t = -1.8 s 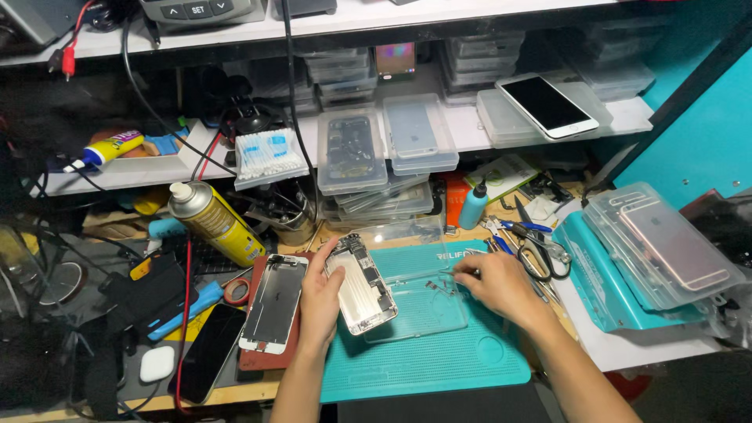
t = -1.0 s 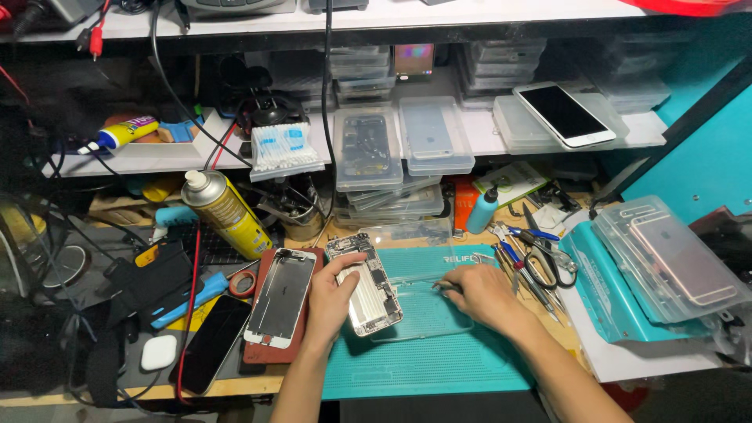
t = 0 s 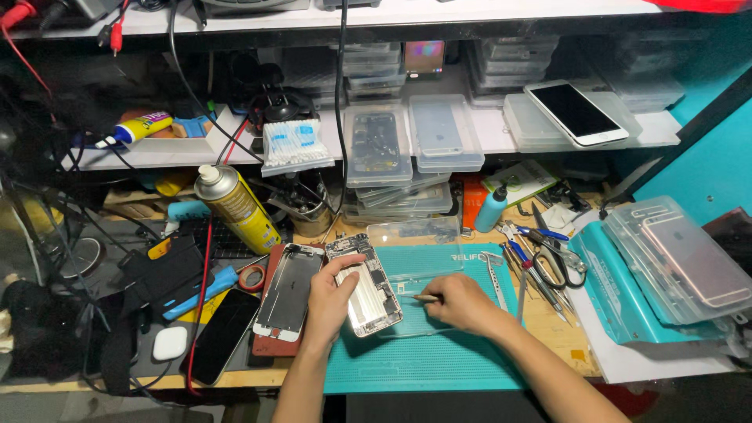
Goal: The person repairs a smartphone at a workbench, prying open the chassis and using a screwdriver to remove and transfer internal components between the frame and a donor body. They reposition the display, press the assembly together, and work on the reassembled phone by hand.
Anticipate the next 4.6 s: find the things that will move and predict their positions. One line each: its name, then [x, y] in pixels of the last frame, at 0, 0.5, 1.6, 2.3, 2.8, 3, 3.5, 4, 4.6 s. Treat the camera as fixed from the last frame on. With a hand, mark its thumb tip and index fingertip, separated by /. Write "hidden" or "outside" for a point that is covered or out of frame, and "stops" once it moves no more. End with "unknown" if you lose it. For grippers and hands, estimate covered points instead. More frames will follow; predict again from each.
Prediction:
open phone chassis: [364, 284] [362, 285] [394, 297] [399, 298] [401, 300] [398, 302] [391, 304] [377, 280] [361, 270]
gold precision screwdriver: [429, 298] [449, 304] [449, 288] [454, 290] [453, 292] [452, 293] [455, 278] [455, 281] [462, 292]
left hand: [359, 274]/[366, 257] [360, 273]/[364, 258] [398, 293]/[393, 286] [404, 293]/[398, 288] [408, 296]/[404, 289] [406, 297]/[400, 275] [383, 283]/[348, 227] [361, 257]/[359, 235] [373, 265]/[384, 242]
right hand: [430, 307]/[425, 299] [442, 310]/[438, 304] [440, 298]/[434, 280] [449, 300]/[440, 283] [450, 303]/[438, 288] [452, 303]/[440, 288] [454, 286]/[446, 269] [454, 288]/[445, 271] [453, 297]/[445, 275]

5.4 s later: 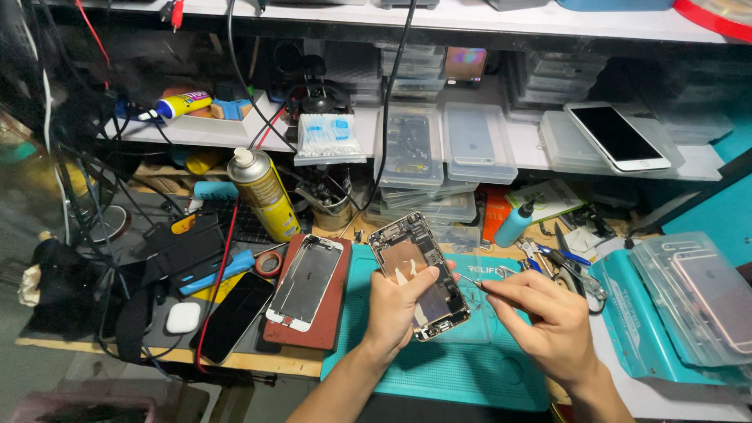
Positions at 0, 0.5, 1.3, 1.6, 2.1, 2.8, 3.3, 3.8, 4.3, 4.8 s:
open phone chassis: [419, 276] [403, 266] [400, 266] [401, 264] [370, 265] [394, 266] [413, 263] [402, 272] [418, 265] [401, 257]
gold precision screwdriver: [498, 293] [498, 304] [516, 303] [515, 301] [494, 281] [495, 276] [510, 297] [499, 298] [503, 297] [523, 295]
left hand: [435, 270]/[441, 257] [417, 256]/[426, 246] [413, 255]/[421, 243] [414, 254]/[420, 241] [364, 255]/[375, 240] [399, 264]/[409, 254] [412, 270]/[398, 238] [393, 272]/[402, 257] [422, 288]/[427, 266] [422, 287]/[427, 271]
right hand: [496, 301]/[488, 284] [495, 309]/[488, 291] [512, 310]/[504, 299] [517, 308]/[501, 302] [486, 289]/[478, 281] [488, 283]/[484, 283] [496, 305]/[495, 302] [485, 306]/[484, 302] [489, 305]/[487, 303] [519, 299]/[513, 289]

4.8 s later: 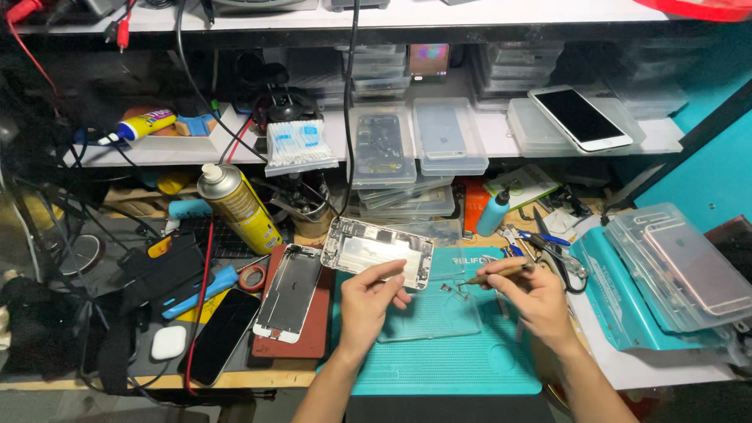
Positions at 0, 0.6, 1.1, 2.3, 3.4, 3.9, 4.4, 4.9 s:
open phone chassis: [377, 251] [402, 268] [401, 269] [400, 269] [392, 269] [391, 269] [396, 254] [417, 251]
gold precision screwdriver: [498, 275] [496, 282] [490, 285] [491, 288] [510, 273] [501, 271] [489, 262] [497, 254]
left hand: [400, 279]/[404, 262] [433, 303]/[432, 292] [432, 304]/[433, 299] [433, 304]/[431, 298] [419, 296]/[420, 284] [417, 297]/[419, 285] [411, 289]/[424, 276] [430, 287]/[443, 280]
right hand: [494, 279]/[488, 271] [490, 290]/[486, 278] [486, 292]/[482, 280] [486, 298]/[481, 286] [497, 276]/[501, 264] [489, 274]/[493, 262] [479, 264]/[488, 262] [486, 251]/[484, 244]

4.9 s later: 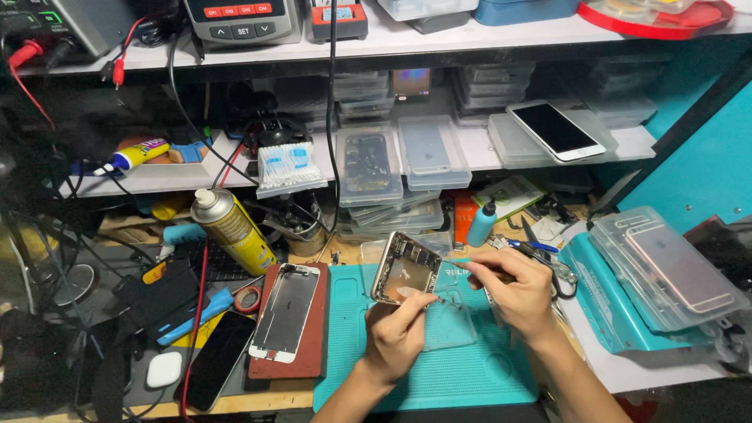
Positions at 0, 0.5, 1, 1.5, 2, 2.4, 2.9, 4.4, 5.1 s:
open phone chassis: [407, 270] [393, 270] [394, 273] [399, 275] [406, 264] [410, 250] [385, 259] [388, 295] [388, 313]
gold precision screwdriver: [483, 269] [477, 267] [477, 263] [479, 271] [484, 270] [505, 276] [479, 322] [433, 276] [462, 275]
left hand: [421, 304]/[433, 297] [408, 303]/[421, 297] [415, 303]/[424, 294] [415, 305]/[426, 296] [419, 293]/[432, 283] [421, 278]/[430, 267] [400, 283]/[406, 271] [383, 296]/[376, 276] [365, 272]/[372, 265]
right hand: [473, 266]/[471, 260] [465, 272]/[464, 262] [469, 269]/[472, 255] [471, 271]/[471, 264] [474, 278]/[477, 266] [494, 277]/[495, 274] [484, 327]/[479, 322] [416, 280]/[413, 275] [444, 279]/[442, 273]

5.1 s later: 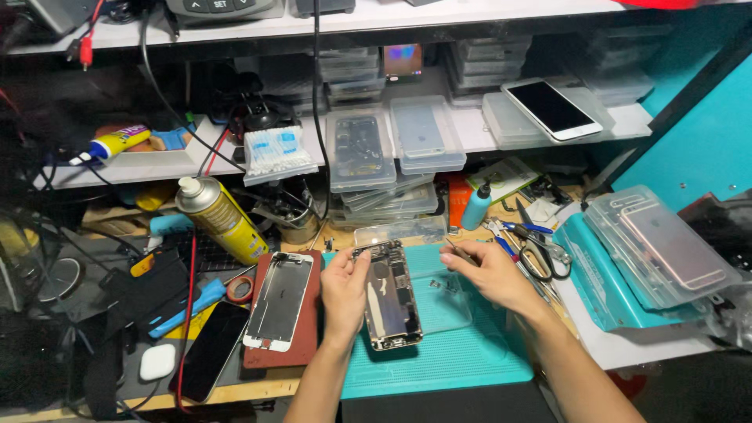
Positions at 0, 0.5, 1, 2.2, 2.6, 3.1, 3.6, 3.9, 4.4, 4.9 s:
open phone chassis: [389, 295] [379, 291] [363, 278] [395, 312] [398, 317] [400, 319] [400, 319] [402, 321] stops
gold precision screwdriver: [463, 254] [475, 294] [455, 308] [443, 277] [445, 282] [448, 286] [448, 287] [445, 278] [434, 279] [434, 279]
left hand: [364, 254]/[371, 247] [348, 252]/[349, 236] [342, 252]/[340, 246] [404, 285]/[398, 277] [406, 288]/[401, 285] [408, 291]/[404, 285] [408, 293]/[404, 284] [397, 285]/[392, 269] [396, 287]/[374, 242] [396, 288]/[374, 242]
right hand: [444, 258]/[442, 253] [472, 304]/[464, 294] [452, 317]/[449, 310] [435, 285]/[429, 272] [434, 290]/[429, 276] [440, 294]/[432, 280] [438, 293]/[432, 281] [439, 286]/[431, 271] [425, 283]/[418, 269] [426, 284]/[420, 270]

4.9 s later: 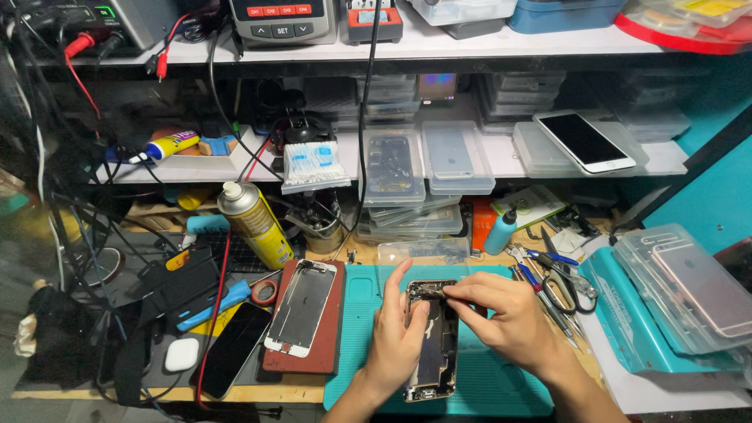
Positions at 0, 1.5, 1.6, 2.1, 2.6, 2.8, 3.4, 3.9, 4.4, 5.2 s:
open phone chassis: [431, 341] [430, 348] [429, 349] [428, 347] [426, 346] [428, 345] [428, 344] [429, 348] [430, 344] [451, 296]
gold precision screwdriver: [463, 300] [459, 308] [458, 309] [459, 309] [456, 310] [457, 309] [460, 309] [461, 309] [466, 307] [491, 295]
left hand: [424, 304]/[407, 259] [424, 310]/[407, 263] [424, 309]/[406, 263] [422, 310]/[406, 265] [421, 310]/[408, 269] [422, 310]/[417, 274] [424, 309]/[423, 278] [425, 312]/[426, 283] [424, 306]/[425, 278] [446, 295]/[451, 260]
right hand: [455, 303]/[449, 289] [454, 312]/[446, 297] [452, 312]/[444, 298] [452, 314]/[445, 299] [451, 317]/[444, 302] [451, 316]/[446, 300] [453, 316]/[448, 298] [451, 314]/[451, 301] [453, 317]/[454, 293] [481, 302]/[481, 288]

